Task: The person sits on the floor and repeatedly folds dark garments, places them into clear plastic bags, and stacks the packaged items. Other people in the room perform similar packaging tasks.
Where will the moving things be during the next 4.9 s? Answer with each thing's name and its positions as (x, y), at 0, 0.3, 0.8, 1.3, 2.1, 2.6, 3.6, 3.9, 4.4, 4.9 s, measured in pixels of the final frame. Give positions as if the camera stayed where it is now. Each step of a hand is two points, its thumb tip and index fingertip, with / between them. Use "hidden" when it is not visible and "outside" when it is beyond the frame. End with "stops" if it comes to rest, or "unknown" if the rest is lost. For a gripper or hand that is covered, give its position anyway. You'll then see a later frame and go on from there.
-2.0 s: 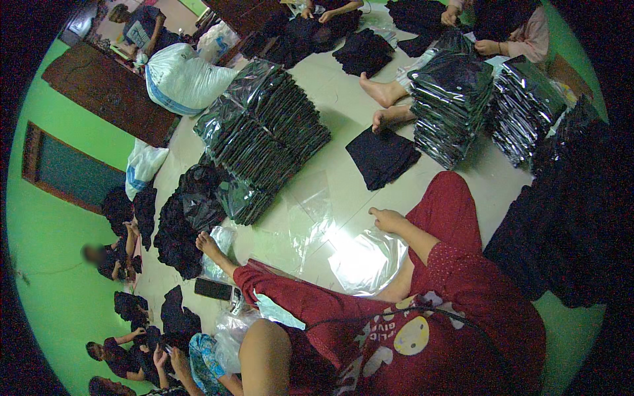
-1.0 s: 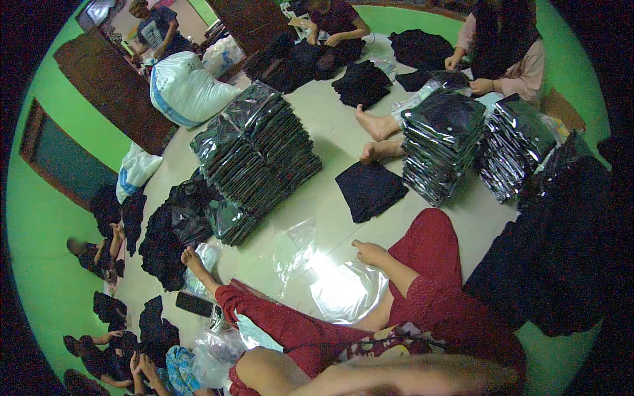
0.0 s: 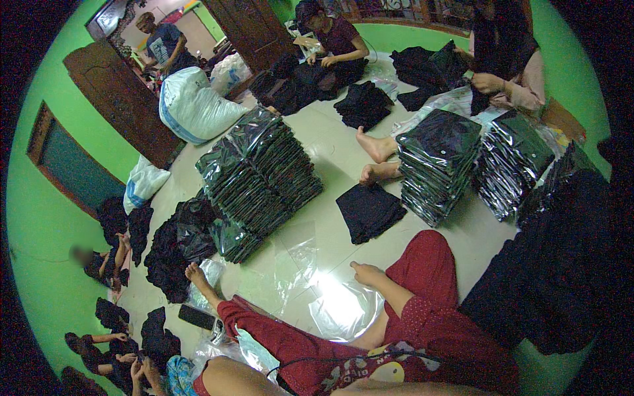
clear plastic bag: (346, 309) (346, 309) (347, 307) (353, 305) (357, 303) (353, 306) (346, 289) (339, 288) (334, 311) (332, 302)
right hand: (357, 275)/(353, 265) (357, 275)/(353, 265) (358, 277)/(352, 266) (357, 278)/(352, 268) (366, 272)/(358, 264) (365, 273)/(357, 265) (373, 253)/(365, 241) (366, 266)/(357, 252) (329, 304)/(316, 292) (338, 296)/(326, 282)

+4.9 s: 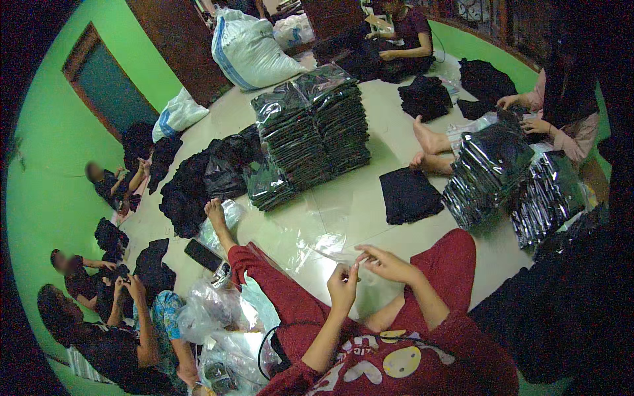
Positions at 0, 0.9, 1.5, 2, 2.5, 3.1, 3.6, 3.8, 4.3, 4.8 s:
clear plastic bag: (357, 272) (359, 278) (375, 257) (366, 259) (358, 276) (362, 285) (364, 285) (364, 284) (368, 284) (366, 293)
left hand: (355, 266)/(353, 271) (361, 272)/(361, 264) (346, 270)/(361, 267) (328, 270)/(328, 272) (356, 272)/(355, 274) (357, 272)/(361, 273) (361, 275)/(364, 282) (365, 277)/(367, 282) (364, 278)/(368, 280) (357, 278)/(359, 280)
right hand: (366, 268)/(357, 250) (366, 272)/(358, 254) (404, 237)/(401, 219) (413, 243)/(410, 226) (369, 266)/(361, 250) (361, 277)/(354, 263) (365, 282)/(356, 267) (370, 278)/(359, 263) (378, 269)/(365, 255) (362, 283)/(351, 270)

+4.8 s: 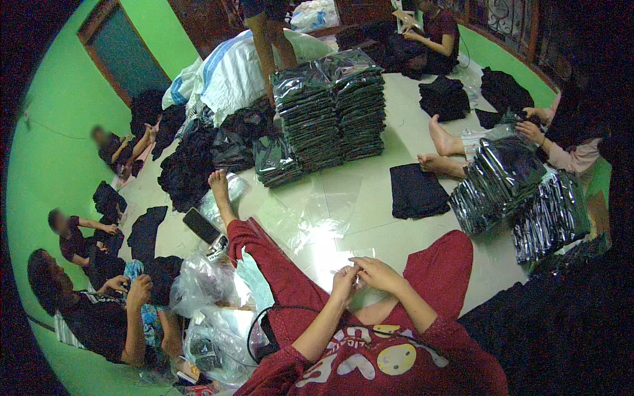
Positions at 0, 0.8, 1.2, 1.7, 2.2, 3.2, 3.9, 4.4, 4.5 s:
clear plastic bag: (364, 283) (363, 284) (368, 277) (373, 243) (370, 261) (373, 262) (368, 257) stops
left hand: (356, 267)/(358, 270) (362, 266)/(365, 272) (367, 272)/(368, 276) (369, 246)/(371, 247) (368, 255)/(370, 257) (373, 242)/(377, 239) (380, 268)/(383, 277) stops
right hand: (361, 273)/(352, 259) (365, 270)/(356, 258) (384, 256)/(372, 242) (392, 222)/(384, 207) (372, 258)/(366, 244) (380, 245)/(369, 232) (385, 252)/(376, 242) (380, 258)/(377, 250) (381, 258)/(377, 250)

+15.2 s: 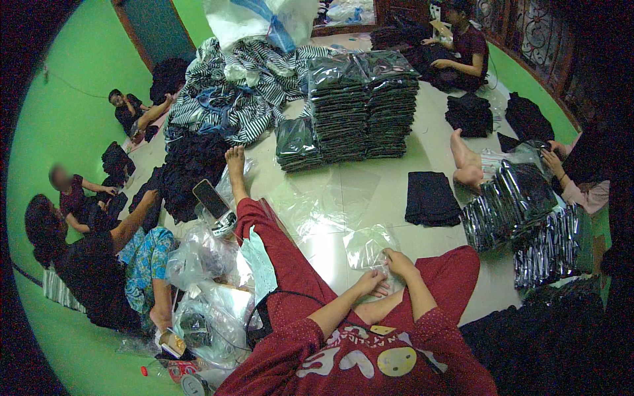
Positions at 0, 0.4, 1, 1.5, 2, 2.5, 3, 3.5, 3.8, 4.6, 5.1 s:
clear plastic bag: (371, 254) (371, 254) (371, 254) (370, 254) (373, 252) (360, 282) (356, 288) (350, 296) (347, 303) (347, 289) (353, 283)
folded black garment: (432, 198) (432, 198) (432, 198) (432, 198) (432, 198) (432, 198) (432, 200) (433, 201) (436, 200) (392, 203) (390, 202)
left hand: (385, 273)/(386, 278) (384, 273)/(386, 278) (382, 273)/(384, 278) (384, 274)/(385, 279) (376, 268)/(382, 277) (392, 244)/(391, 252) (406, 204)/(402, 208) (421, 198)/(413, 196) (426, 199)/(416, 181) (380, 217)/(378, 204) (380, 215)/(382, 206)
right hand: (387, 261)/(384, 251) (387, 259)/(384, 252) (387, 258)/(382, 251) (385, 259)/(384, 252) (389, 253)/(382, 243) (368, 269)/(365, 264) (353, 271)/(351, 271) (349, 276)/(349, 277) (343, 275)/(340, 272) (350, 272)/(348, 273) (365, 270)/(359, 262)

